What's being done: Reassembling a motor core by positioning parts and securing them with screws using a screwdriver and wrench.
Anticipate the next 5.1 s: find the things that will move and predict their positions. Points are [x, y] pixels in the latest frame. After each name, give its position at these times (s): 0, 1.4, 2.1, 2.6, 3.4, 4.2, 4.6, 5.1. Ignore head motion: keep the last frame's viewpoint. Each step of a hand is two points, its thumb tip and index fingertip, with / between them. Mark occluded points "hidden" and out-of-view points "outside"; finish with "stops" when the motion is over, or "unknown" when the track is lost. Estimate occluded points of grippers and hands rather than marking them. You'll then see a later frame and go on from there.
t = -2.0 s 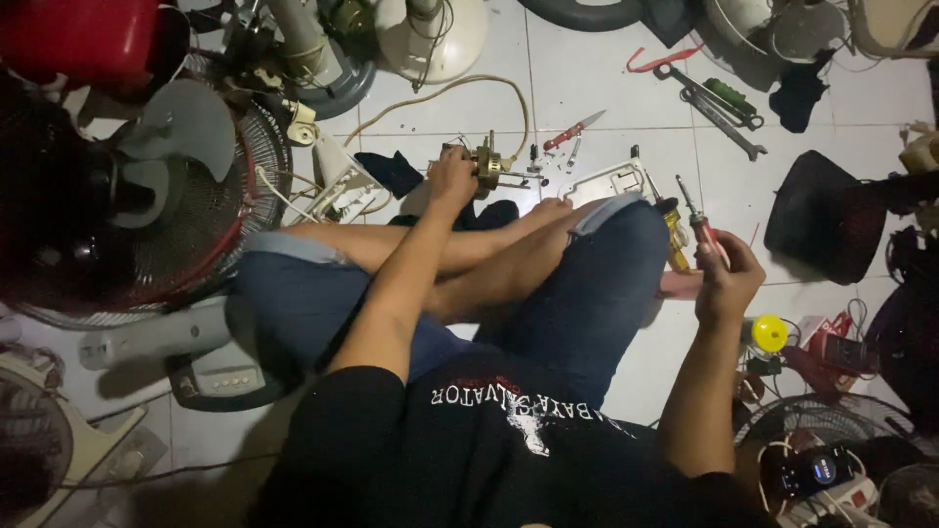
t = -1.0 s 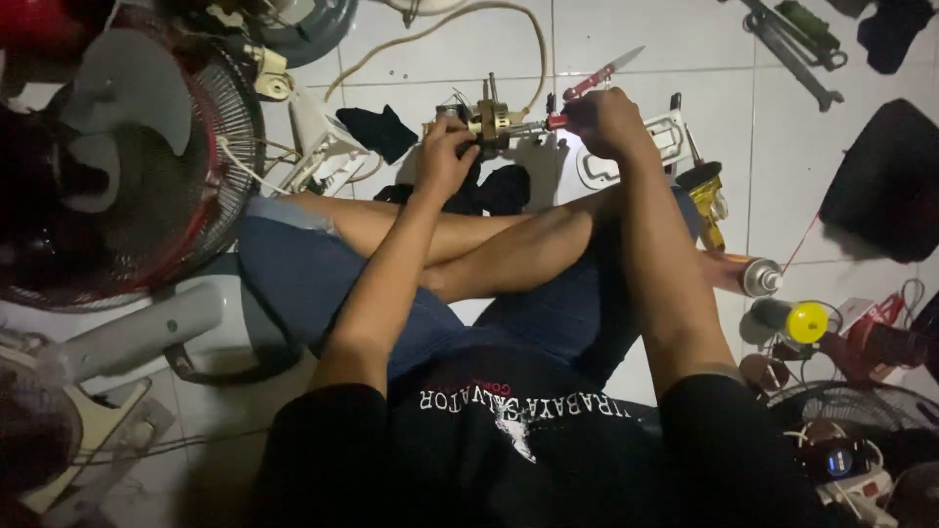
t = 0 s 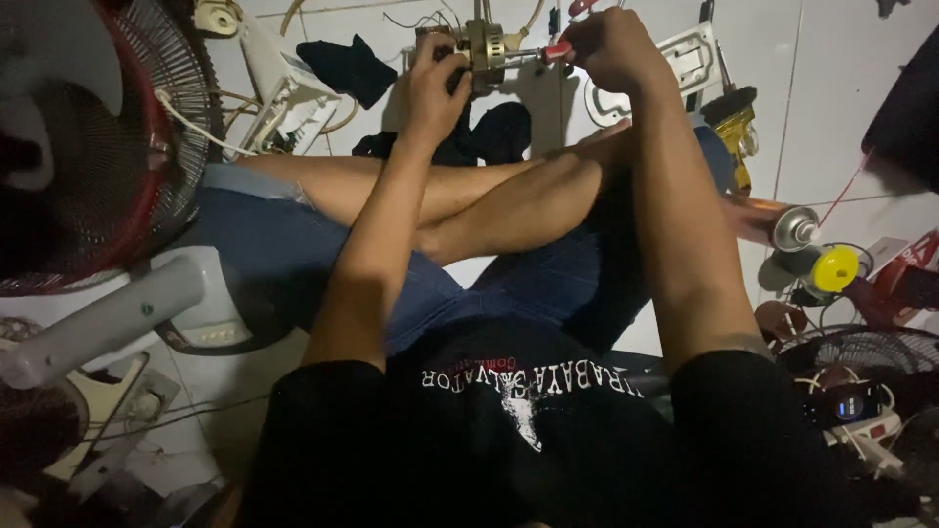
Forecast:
left hand: [466, 76]/[465, 67] [473, 76]/[472, 64] [477, 73]/[479, 63] [476, 70]/[479, 61] [476, 69]/[480, 57] stops
right hand: [576, 58]/[567, 39] [590, 68]/[580, 56] [580, 78]/[582, 65] [577, 74]/[580, 65] [576, 79]/[579, 66] [578, 77]/[572, 71] stops

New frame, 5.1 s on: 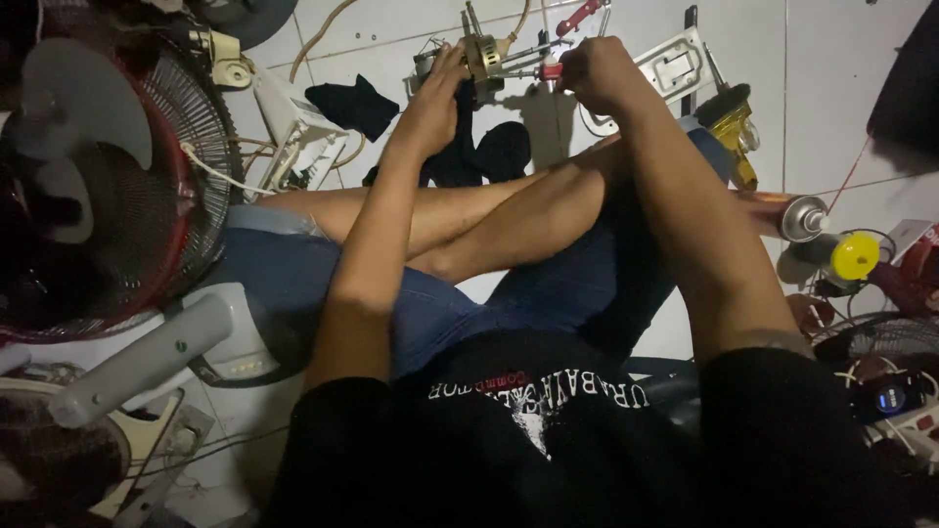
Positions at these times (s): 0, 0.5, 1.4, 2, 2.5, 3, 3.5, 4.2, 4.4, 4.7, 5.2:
metal fan motor core: [472, 65] [470, 66] [474, 76] [470, 85] stops
red-handled screwdriver: [547, 70] [545, 72] [541, 81] [538, 87] [538, 83] [536, 84] [535, 99] [536, 91] stops
left hand: [444, 103]/[467, 73] [462, 95]/[464, 77] [462, 99]/[477, 43] [457, 112]/[477, 58] [464, 113]/[475, 58] [459, 114]/[478, 60] [464, 118]/[480, 70] [466, 111]/[477, 61] stops
right hand: [570, 83]/[561, 76] [566, 83]/[558, 78] [567, 91]/[562, 86] [558, 101]/[557, 88] [560, 89]/[555, 76] [561, 92]/[556, 85] [563, 109]/[554, 84] [572, 107]/[554, 101] [575, 95]/[565, 106] [545, 90]/[569, 103] [555, 98]/[559, 98]

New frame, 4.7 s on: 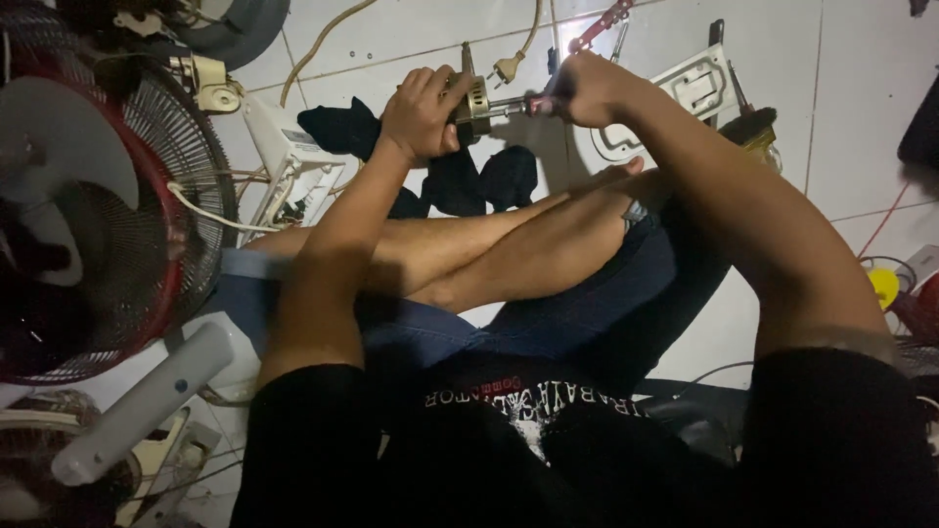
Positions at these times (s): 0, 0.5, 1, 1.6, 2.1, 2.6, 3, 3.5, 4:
right hand: [543, 103]/[569, 117] [554, 110]/[558, 109] [552, 113]/[551, 108] [568, 121]/[557, 103] [574, 59]/[569, 99] [572, 55]/[572, 98] [569, 56]/[572, 102] [566, 55]/[573, 96] [568, 64]/[574, 99]

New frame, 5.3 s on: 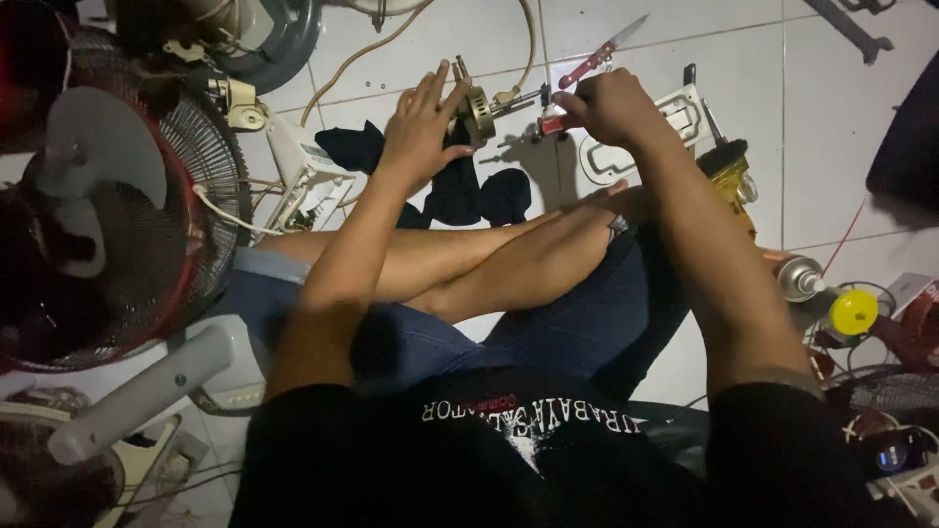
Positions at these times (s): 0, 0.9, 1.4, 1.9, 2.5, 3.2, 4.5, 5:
red-handled screwdriver: [547, 126] [475, 80] [470, 89] [475, 84] [478, 86] [529, 130] stops
left hand: [466, 151]/[466, 79] [447, 145]/[446, 128] [449, 148]/[445, 126] [444, 144]/[441, 123] [443, 143]/[447, 133] [454, 148]/[454, 132] stops
right hand: [559, 96]/[573, 115] [487, 123]/[491, 95] [474, 137]/[491, 111] [473, 127]/[485, 106] [471, 138]/[492, 110] [548, 136]/[548, 128] stops

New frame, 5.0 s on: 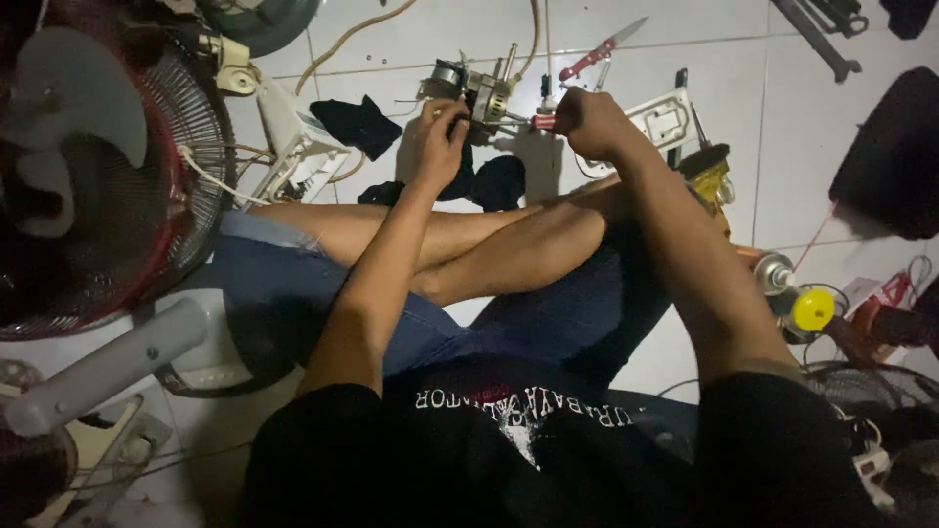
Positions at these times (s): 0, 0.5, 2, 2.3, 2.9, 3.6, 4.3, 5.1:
metal fan motor core: [478, 100] [475, 92] [421, 217] [449, 221] [443, 220] [464, 211] [478, 219] [473, 218]
red-handled screwdriver: [541, 122] [547, 112] [506, 288] [497, 306] [495, 295] [509, 298] [512, 302] [520, 297]
left hand: [464, 127]/[469, 115] [470, 138]/[443, 131] [420, 212]/[417, 215] [442, 226]/[441, 232] [448, 215]/[446, 222] [470, 219]/[467, 211] [506, 237]/[471, 197] [470, 211]/[474, 210]
right hand: [569, 129]/[562, 120] [563, 118]/[567, 111] [517, 305]/[512, 293] [501, 321]/[507, 313] [500, 310]/[505, 306] [507, 312]/[515, 299] [514, 316]/[519, 302] [521, 310]/[525, 297]

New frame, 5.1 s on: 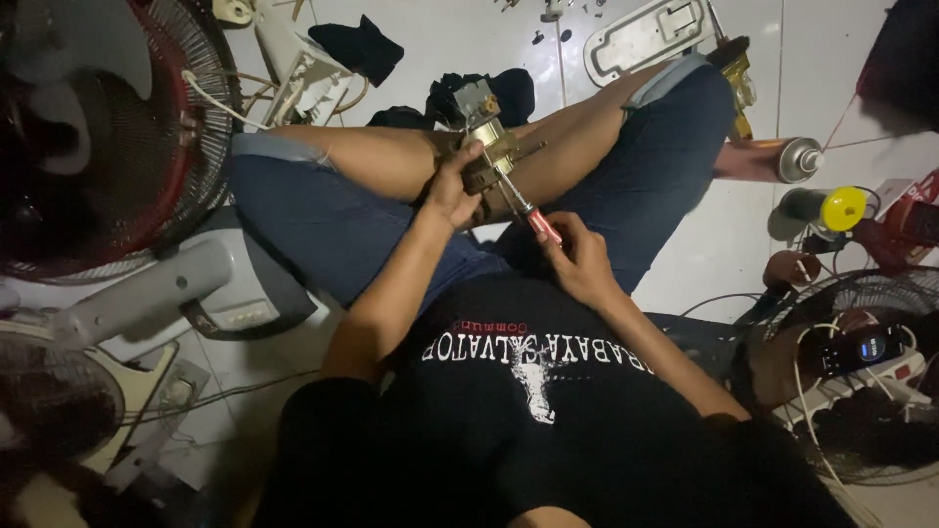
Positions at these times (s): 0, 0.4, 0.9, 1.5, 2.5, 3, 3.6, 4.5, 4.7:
right hand: [540, 236]/[544, 222] [545, 232]/[550, 219] [543, 234]/[547, 221] [534, 229]/[540, 210] [544, 221]/[532, 210] [527, 232]/[529, 213] [541, 238]/[535, 212] [528, 243]/[526, 215] [522, 244]/[526, 210]

